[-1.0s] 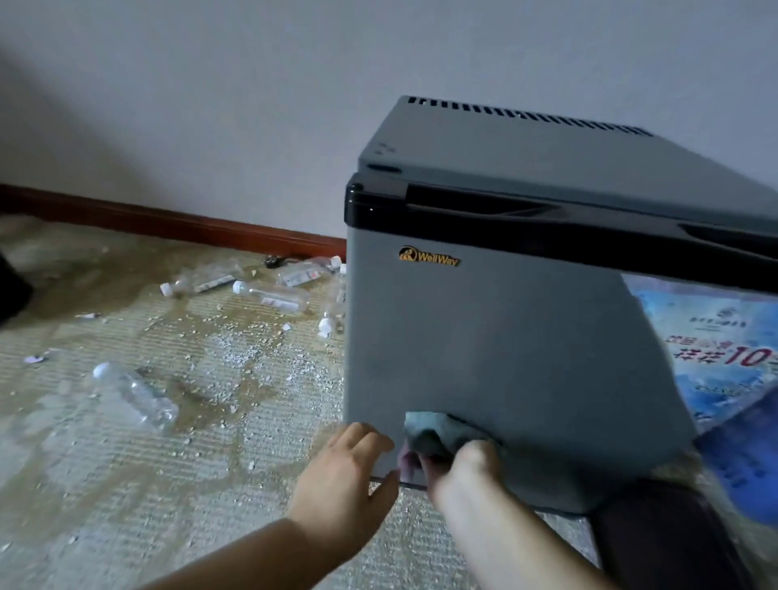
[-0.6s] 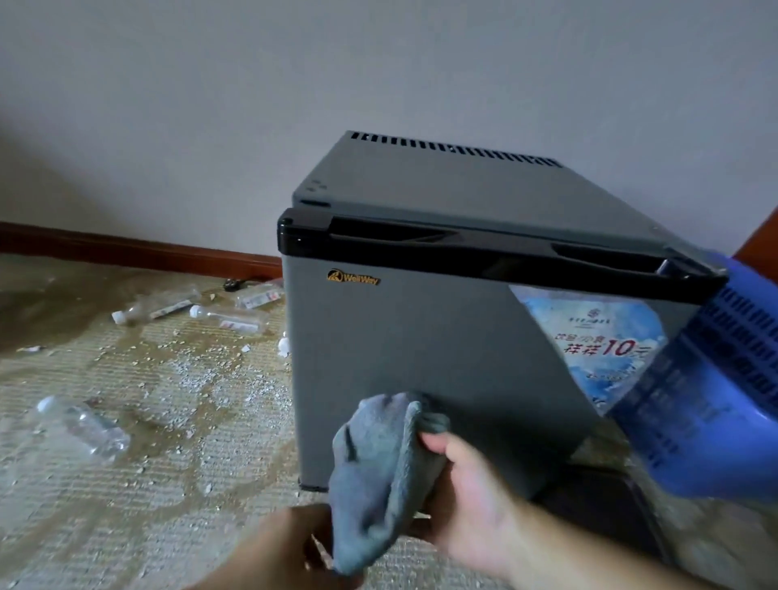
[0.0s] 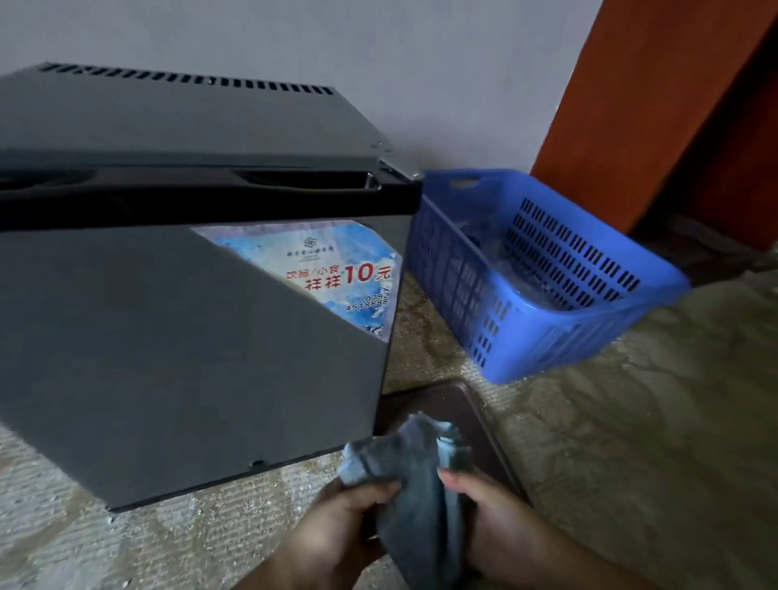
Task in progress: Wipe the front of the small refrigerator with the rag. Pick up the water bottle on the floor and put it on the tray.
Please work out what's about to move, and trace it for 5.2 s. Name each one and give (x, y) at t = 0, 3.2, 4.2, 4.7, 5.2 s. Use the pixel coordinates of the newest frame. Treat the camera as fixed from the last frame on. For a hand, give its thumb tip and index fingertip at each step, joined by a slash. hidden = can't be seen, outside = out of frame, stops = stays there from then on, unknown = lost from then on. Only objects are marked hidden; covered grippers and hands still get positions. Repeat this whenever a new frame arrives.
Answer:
blue-gray rag: (416, 493) hidden hidden hidden outside
clear water bottle with white cap: outside outside outside outside (117, 567)
left hand: (409, 517)/(413, 474) outside outside outside outside
right hand: (426, 497)/(398, 463) outside outside outside outside/(103, 554)

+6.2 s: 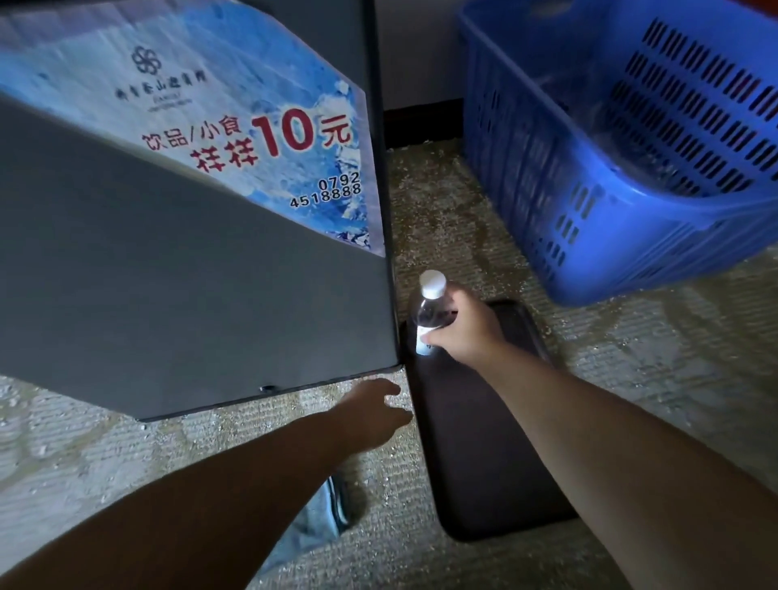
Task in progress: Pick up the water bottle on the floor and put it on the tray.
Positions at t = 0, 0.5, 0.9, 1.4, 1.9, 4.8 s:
left hand: (411, 408)/(400, 382) (375, 380)/(368, 364) (312, 438)/(308, 419) unknown
right hand: (424, 339)/(431, 299) (415, 342)/(462, 264) (445, 409)/(440, 394) (264, 498)/(275, 470) outside unknown

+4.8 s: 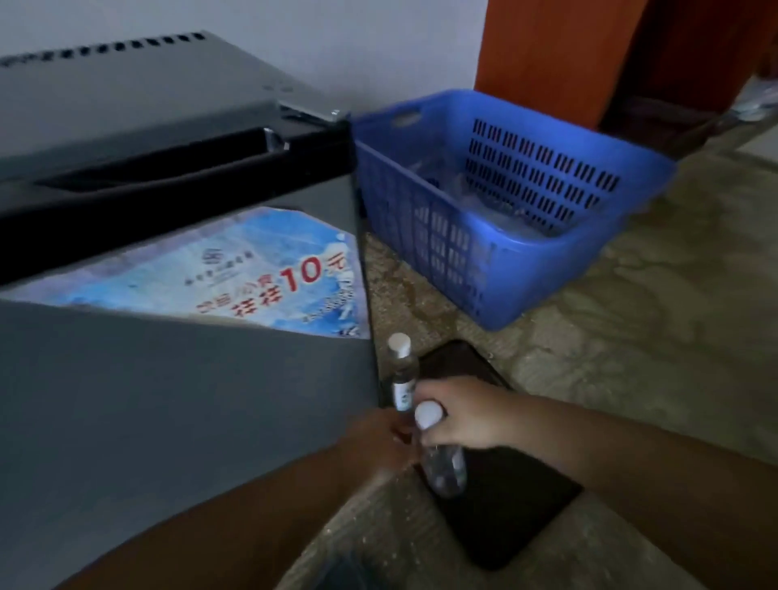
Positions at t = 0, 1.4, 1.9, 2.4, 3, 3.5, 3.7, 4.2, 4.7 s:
clear water bottle with white cap: outside outside outside outside outside outside outside outside (406, 470)

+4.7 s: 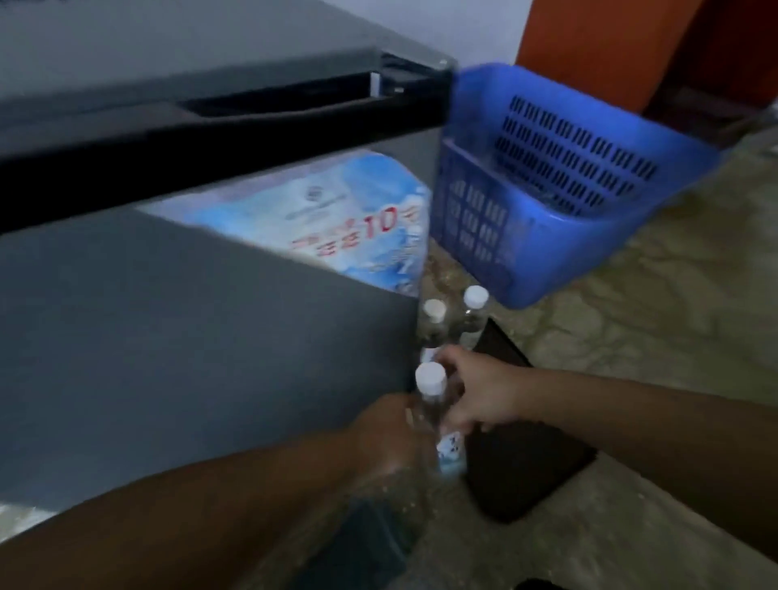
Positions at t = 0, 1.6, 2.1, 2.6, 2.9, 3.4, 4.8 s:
clear water bottle with white cap: (440, 422) (504, 313) stops
right hand: (436, 433)/(425, 377) (530, 425)/(514, 408) unknown

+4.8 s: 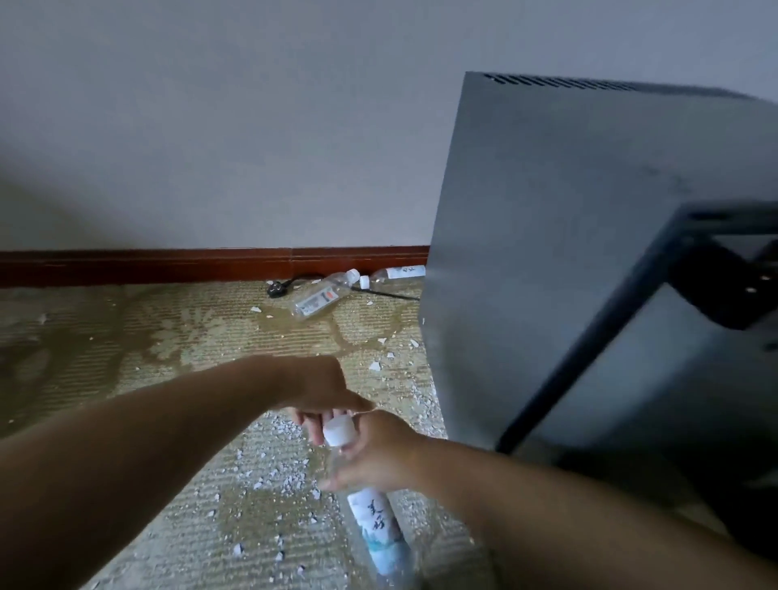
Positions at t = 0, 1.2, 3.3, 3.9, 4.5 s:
clear water bottle with white cap: (371, 511) outside hidden hidden hidden
left hand: (374, 406)/(341, 429) outside (358, 423)/(351, 412) (307, 372)/(276, 332) (326, 311)/(304, 281)
right hand: (319, 489)/(330, 458) outside (391, 514)/(400, 501) (340, 409)/(350, 365) (347, 465)/(364, 371)

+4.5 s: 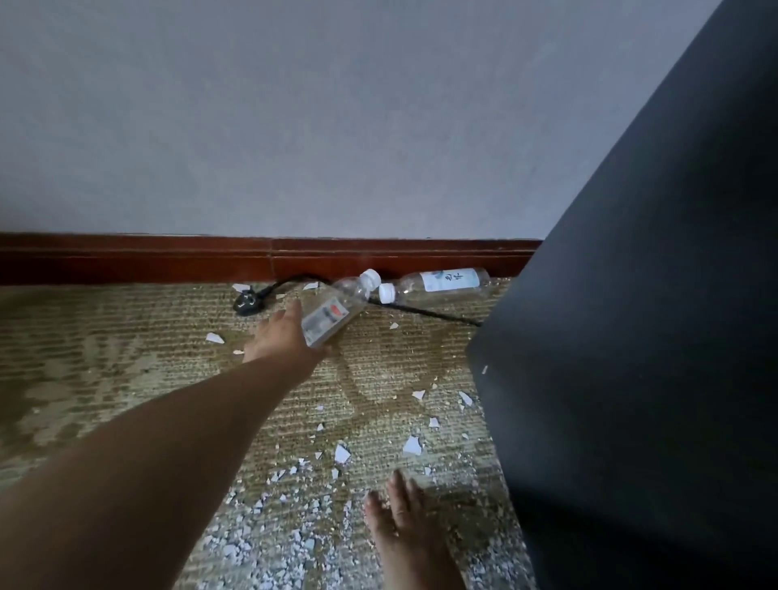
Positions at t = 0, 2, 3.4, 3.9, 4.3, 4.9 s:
clear water bottle with white cap: (333, 313) outside outside outside outside hidden
left hand: (332, 349)/(295, 295) outside outside outside outside outside
right hand: outside/(395, 454) outside outside outside outside outside

